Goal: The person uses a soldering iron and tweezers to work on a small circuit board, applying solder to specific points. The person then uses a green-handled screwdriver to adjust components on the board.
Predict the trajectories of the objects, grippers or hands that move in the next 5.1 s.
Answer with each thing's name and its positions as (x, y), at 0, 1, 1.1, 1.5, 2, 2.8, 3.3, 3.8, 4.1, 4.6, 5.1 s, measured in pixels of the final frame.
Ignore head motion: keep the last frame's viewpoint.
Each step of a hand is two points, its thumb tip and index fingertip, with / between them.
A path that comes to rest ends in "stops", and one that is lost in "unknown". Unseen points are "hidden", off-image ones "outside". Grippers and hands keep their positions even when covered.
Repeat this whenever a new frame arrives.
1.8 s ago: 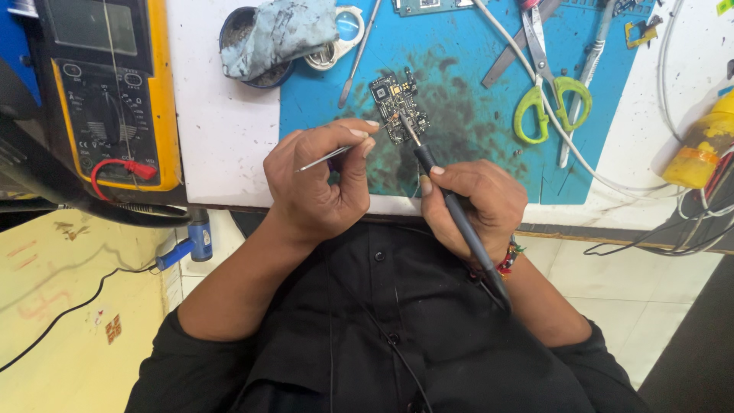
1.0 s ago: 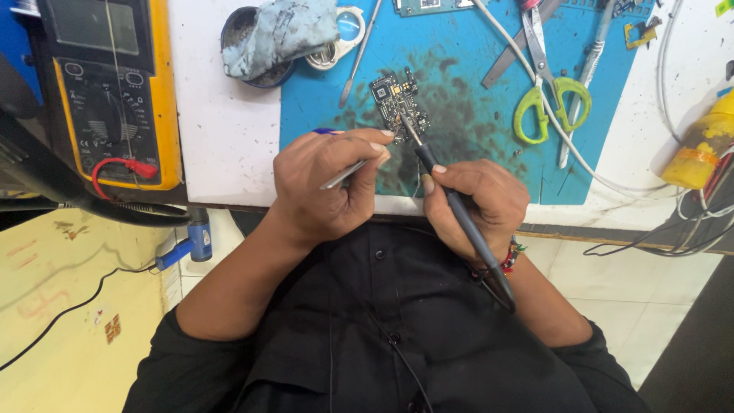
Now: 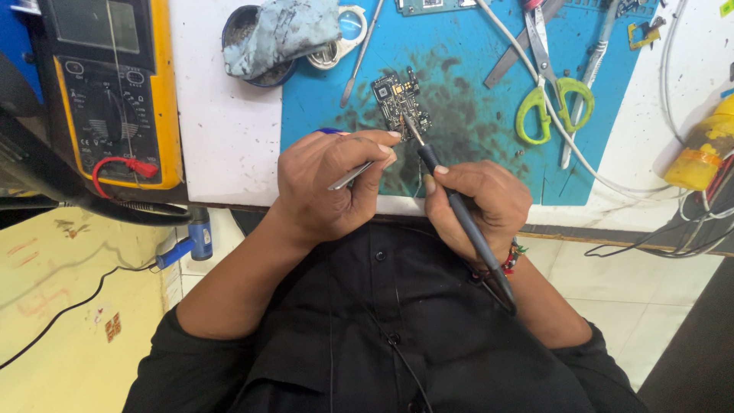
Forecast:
grey-handled soldering iron: (455, 203) (456, 201) (454, 203) (455, 201) (470, 192) (455, 116) (490, 175) (468, 199) (465, 198) stops
metal tweezers: (353, 174) (354, 177) (354, 177) (355, 176) (333, 160) (319, 152) (342, 177) (346, 177) (347, 176) (341, 172) (342, 171)
purple spool of desoldering wick: (330, 133) (331, 132) (330, 131) (329, 130) (322, 128) (322, 174) (322, 133) stops
left hand: (388, 155)/(379, 149) (389, 153)/(379, 148) (389, 154)/(379, 150) (388, 155)/(379, 149) (376, 140)/(358, 137) (360, 140)/(338, 133) (379, 153)/(368, 151) (380, 152)/(370, 149) (382, 152)/(371, 148) (378, 145)/(365, 144) (378, 146)/(365, 143)
right hand: (432, 178)/(442, 171) (432, 176)/(442, 170) (432, 180)/(440, 173) (433, 176)/(444, 169) (447, 173)/(458, 160) (397, 144)/(437, 77) (472, 165)/(487, 128) (444, 176)/(456, 168) (438, 173)/(449, 168) stops

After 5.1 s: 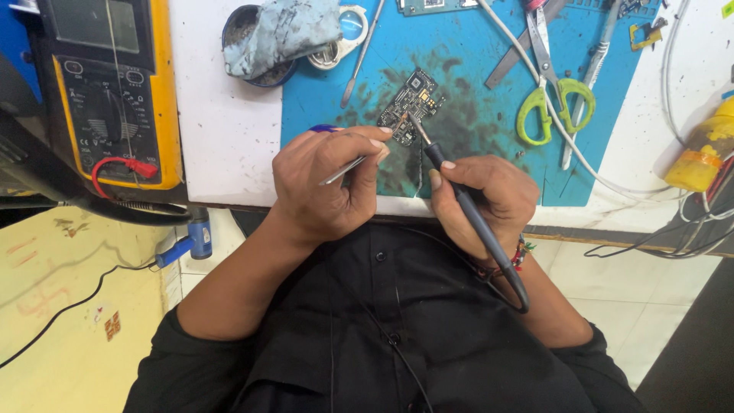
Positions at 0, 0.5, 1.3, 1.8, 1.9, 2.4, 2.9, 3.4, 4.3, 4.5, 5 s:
grey-handled soldering iron: (462, 197) (461, 199) (461, 201) (462, 200) (462, 202) (462, 200) (462, 202) (462, 201) (469, 200) (484, 196) (495, 200)
metal tweezers: (344, 170) (344, 169) (344, 166) (346, 163) (346, 165) (346, 163) (347, 166) (357, 179) (363, 178) (338, 149) (239, 136)
purple spool of desoldering wick: (323, 130) (325, 129) (324, 128) (324, 127) (325, 127) (324, 127) (327, 128) (329, 131) (330, 130) (326, 126) (330, 152)
left hand: (380, 145)/(367, 141) (382, 144)/(368, 142) (383, 144)/(367, 142) (381, 141)/(368, 137) (382, 144)/(366, 142) (381, 142)/(368, 138) (385, 147)/(369, 142) (389, 156)/(377, 150) (391, 157)/(383, 153) (374, 139)/(355, 130) (284, 131)/(258, 116)
right hand: (438, 172)/(449, 167) (436, 175)/(446, 167) (435, 175)/(447, 170) (436, 174)/(448, 169) (437, 175)/(448, 173) (437, 175)/(449, 170) (436, 176)/(448, 171) (436, 177)/(446, 167) (445, 174)/(456, 168) (464, 169)/(481, 160) (472, 170)/(489, 164)

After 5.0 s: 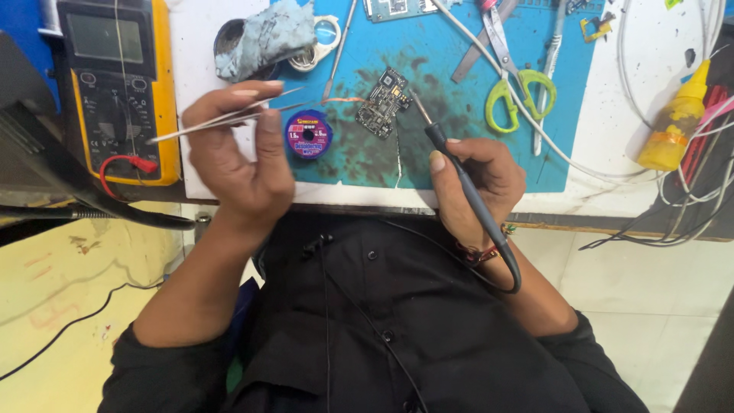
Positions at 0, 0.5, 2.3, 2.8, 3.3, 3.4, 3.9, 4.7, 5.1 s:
metal tweezers: (227, 118) (306, 130) (240, 207) (511, 145) (448, 151) (445, 149) (447, 155) stops
purple spool of desoldering wick: (307, 134) (308, 131) (265, 111) stops
left hand: (266, 115)/(244, 101) (337, 145)/(299, 115) (256, 204)/(266, 190) (397, 154)/(373, 104) (382, 139)/(360, 88) stops

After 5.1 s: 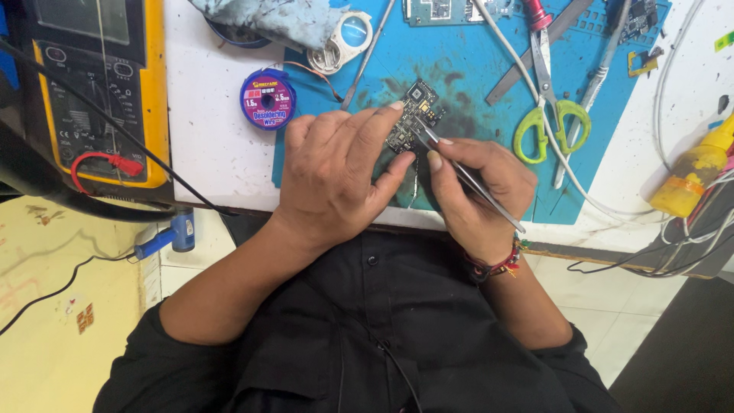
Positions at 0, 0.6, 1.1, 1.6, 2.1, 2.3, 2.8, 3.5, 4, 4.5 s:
metal tweezers: (469, 179) (475, 176) (474, 178) (473, 182) (469, 180) (469, 181) (469, 177) (466, 179) (507, 163) (492, 165)
right hand: (440, 153)/(447, 142) (441, 154)/(449, 145) (442, 155)/(450, 147) (440, 158)/(448, 150) (438, 157)/(446, 149) (439, 156)/(447, 148) (437, 155)/(444, 144) (437, 153)/(445, 142) (484, 147)/(501, 127) (471, 151)/(485, 131)

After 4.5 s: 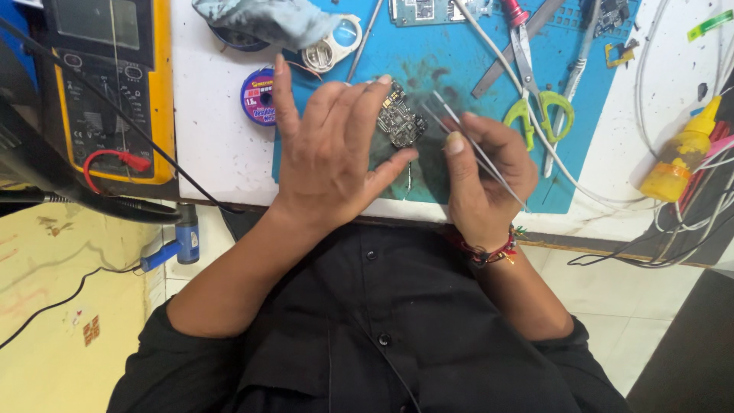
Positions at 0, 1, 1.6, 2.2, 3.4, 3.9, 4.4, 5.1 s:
metal tweezers: (476, 151) (453, 165) (455, 166) (455, 167) (467, 164) (465, 160) (451, 164) (453, 168)
left hand: (407, 155)/(381, 83) (396, 150)/(371, 85) (396, 150)/(371, 85) (395, 150)/(371, 86) (398, 150)/(373, 84) (392, 146)/(376, 90) stops
right hand: (455, 139)/(467, 121) (427, 146)/(431, 136) (429, 145)/(436, 136) (429, 147)/(433, 138) (443, 143)/(450, 134) (442, 139)/(451, 132) (425, 144)/(433, 133) (427, 145)/(434, 136)

